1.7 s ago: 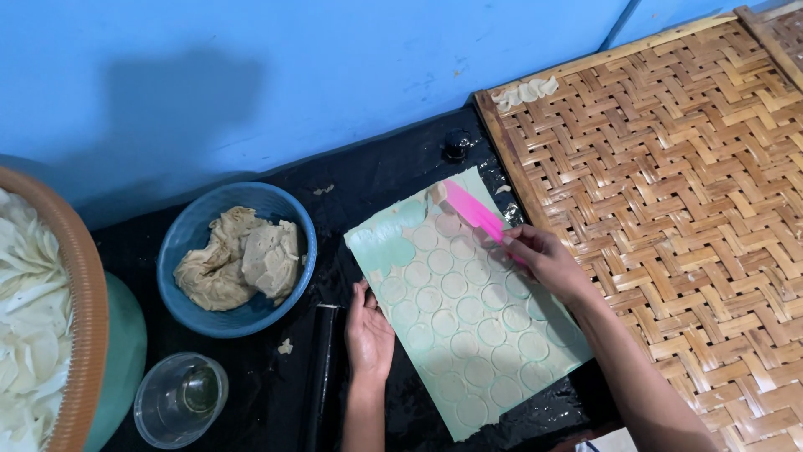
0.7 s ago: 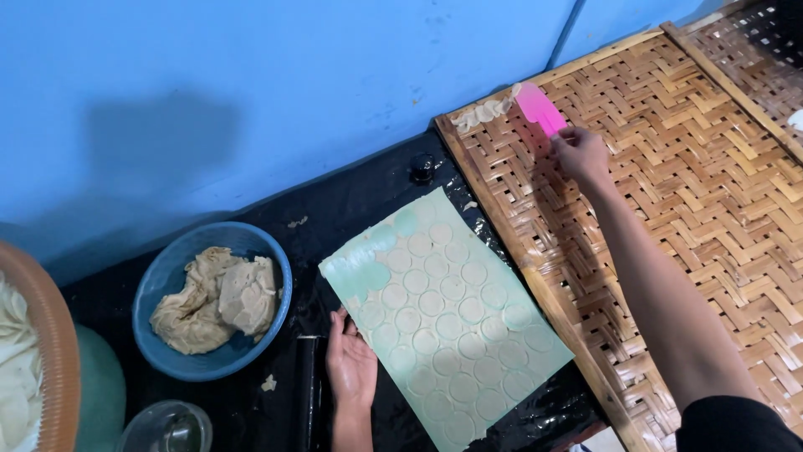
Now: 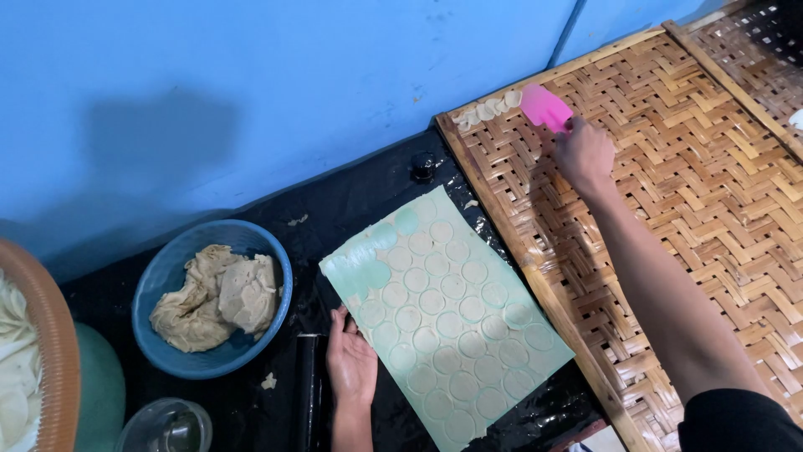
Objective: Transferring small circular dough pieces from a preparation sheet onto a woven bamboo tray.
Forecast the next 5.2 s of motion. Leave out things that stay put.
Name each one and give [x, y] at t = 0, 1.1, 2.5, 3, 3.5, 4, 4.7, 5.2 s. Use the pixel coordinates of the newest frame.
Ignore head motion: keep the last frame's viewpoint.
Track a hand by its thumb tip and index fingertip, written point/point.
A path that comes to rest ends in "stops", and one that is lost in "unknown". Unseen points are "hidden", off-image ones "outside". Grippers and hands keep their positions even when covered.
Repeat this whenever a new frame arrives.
pink spatula: [548, 109] [487, 236] [489, 229] [531, 189] [545, 112] [550, 116] [544, 108] [487, 224]
small round dough piece: [442, 232] [442, 232] [454, 211] [506, 167] [526, 87] [532, 89] [517, 101] [517, 101]
left hand: [330, 314]/[352, 298] [326, 315]/[349, 296] [339, 303]/[359, 283] [343, 287]/[357, 269] [335, 290]/[355, 275] [332, 291]/[355, 274] [336, 287]/[358, 269] [312, 272]/[346, 260]
right hand: [560, 134]/[569, 131] [512, 269]/[520, 256] [520, 266]/[513, 263] [554, 223]/[551, 216] [559, 142]/[561, 138] [562, 145]/[566, 139] [555, 142]/[565, 125] [511, 260]/[516, 242]

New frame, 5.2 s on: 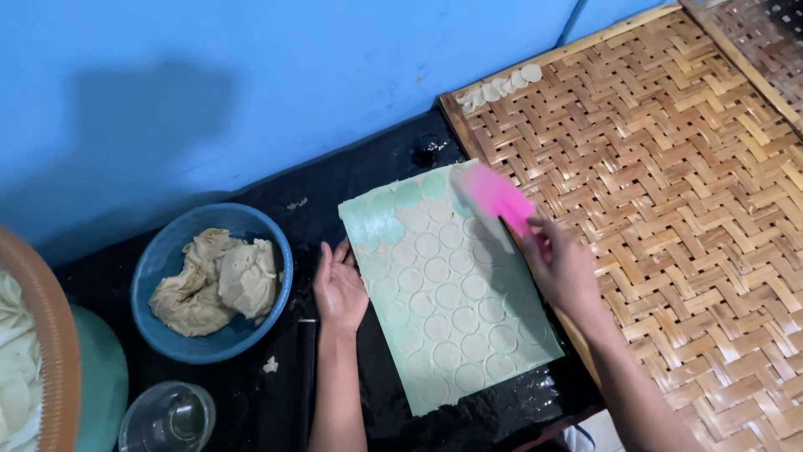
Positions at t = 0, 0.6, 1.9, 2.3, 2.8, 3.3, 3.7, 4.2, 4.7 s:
pink spatula: [502, 200] [491, 224] [494, 224] [486, 231] [478, 227] [498, 205] [575, 106] [582, 78] [582, 74]
small round dough piece: [440, 211] [440, 211] [440, 211] [440, 211] [443, 208] [464, 180] [551, 79] [555, 54] [554, 62]
right hand: [526, 237]/[531, 218] [517, 267]/[524, 248] [520, 258]/[528, 248] [512, 260]/[519, 247] [506, 261]/[507, 262] [524, 244]/[518, 248] [586, 140]/[587, 141] [592, 104]/[598, 106] [603, 109]/[611, 93]

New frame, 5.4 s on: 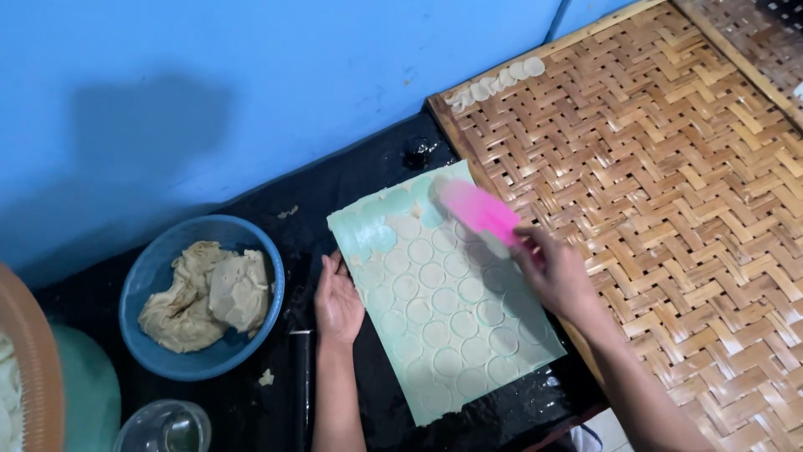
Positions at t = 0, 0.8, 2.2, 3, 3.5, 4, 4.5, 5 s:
pink spatula: [482, 211] [458, 239] [467, 228] [454, 244] [448, 243] [449, 237] [450, 234] [421, 245]
small round dough piece: [408, 227] [408, 227] [408, 227] [408, 227] [409, 228] [411, 225] [414, 215] [381, 234]
right hand: [516, 247]/[518, 232] [489, 274]/[492, 259] [494, 268]/[498, 255] [481, 278]/[489, 268] [481, 274]/[484, 263] [484, 268]/[484, 257] [482, 267]/[479, 269] [464, 272]/[458, 271]

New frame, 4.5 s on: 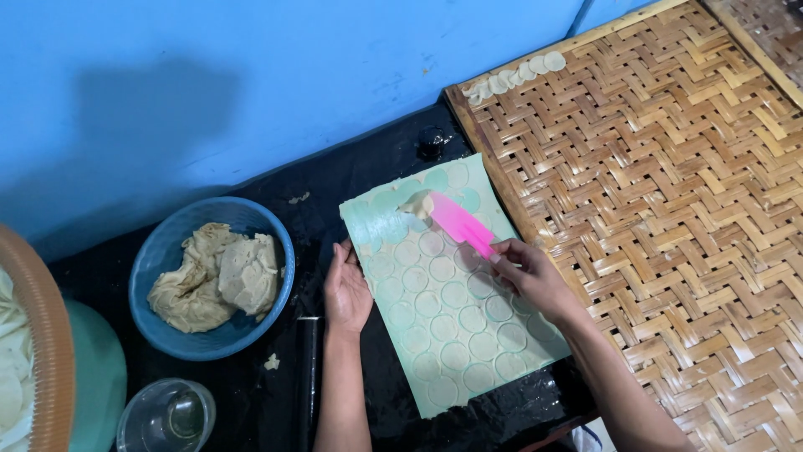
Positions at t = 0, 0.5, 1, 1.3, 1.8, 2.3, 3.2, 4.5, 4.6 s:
pink spatula: [462, 226] [433, 236] [433, 252] [432, 248] [443, 241] [503, 184] [605, 73] [408, 244] [407, 244]
small round dough piece: [425, 206] [391, 223] [389, 246] [392, 240] [403, 229] [470, 163] [569, 58] stops
left hand: [333, 246]/[358, 232] [334, 247]/[359, 230] [366, 245]/[366, 237] [365, 244]/[366, 237] [366, 245]/[367, 237] [369, 244]/[354, 238] [367, 245]/[363, 240] stops
right hand: [492, 261]/[489, 262] [475, 265]/[469, 263] [472, 274]/[468, 268] [471, 279]/[468, 278] [475, 274]/[472, 269] [530, 221]/[532, 216] [611, 99]/[620, 94] [447, 273]/[445, 255] [447, 274]/[444, 256]

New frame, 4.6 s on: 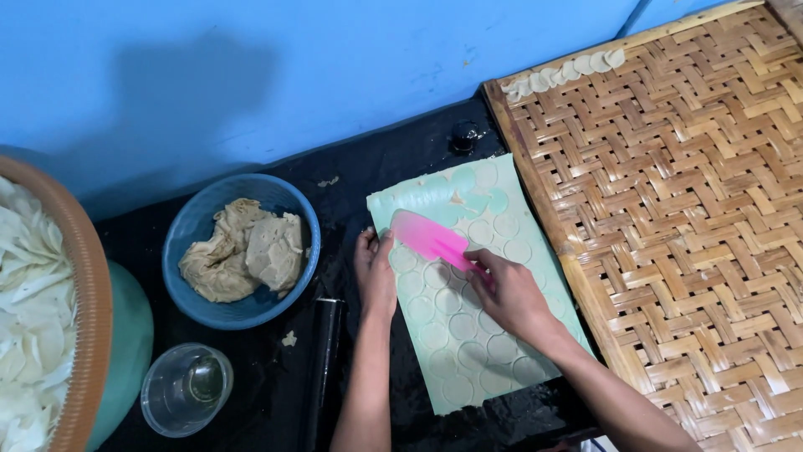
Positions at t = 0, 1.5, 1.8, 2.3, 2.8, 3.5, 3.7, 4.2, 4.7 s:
pink spatula: [432, 240] [447, 262] [445, 262] [442, 266] [551, 176] [668, 74] [664, 82] [675, 74] [672, 82]
small round dough piece: [403, 260] [403, 260] [403, 260] [400, 259] [511, 154] [650, 46] [644, 58] [650, 51] [641, 54]
left hand: [387, 234]/[384, 226] [369, 226]/[385, 216] [371, 226]/[387, 216] [363, 230]/[385, 217] [365, 236]/[387, 222] stops
right hand: [469, 275]/[467, 256] [483, 294]/[486, 277] [479, 292]/[482, 276] [481, 295]/[479, 285] [575, 219]/[572, 212] [668, 107]/[672, 106] [667, 113]/[673, 111] [677, 105]/[684, 101] [677, 111]/[683, 108]

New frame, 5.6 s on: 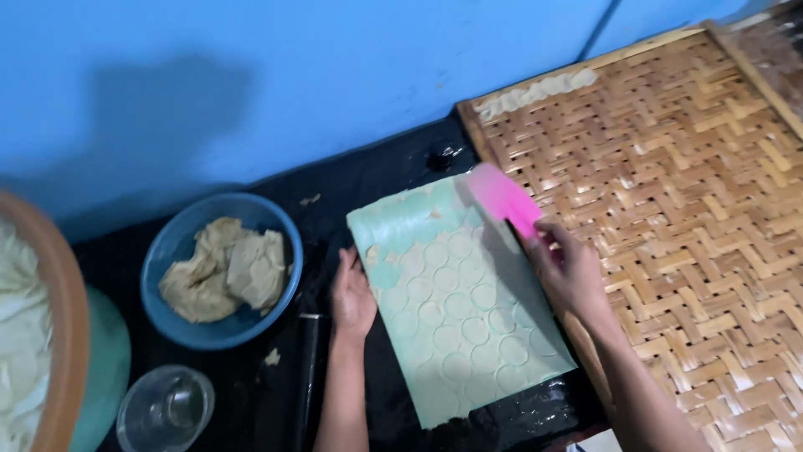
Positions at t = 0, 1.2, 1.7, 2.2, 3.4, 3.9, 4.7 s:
pink spatula: [507, 200] [475, 267] [480, 250] [631, 110] [641, 81] [494, 181] [462, 271]
small round dough piece: [435, 255] [435, 255] [438, 232] [604, 85] [599, 70] stops
right hand: [536, 241]/[540, 225] [505, 304]/[510, 288] [513, 292]/[508, 282] [634, 143]/[639, 142] [619, 115]/[661, 110] [525, 222]/[529, 206] [496, 310]/[500, 294]

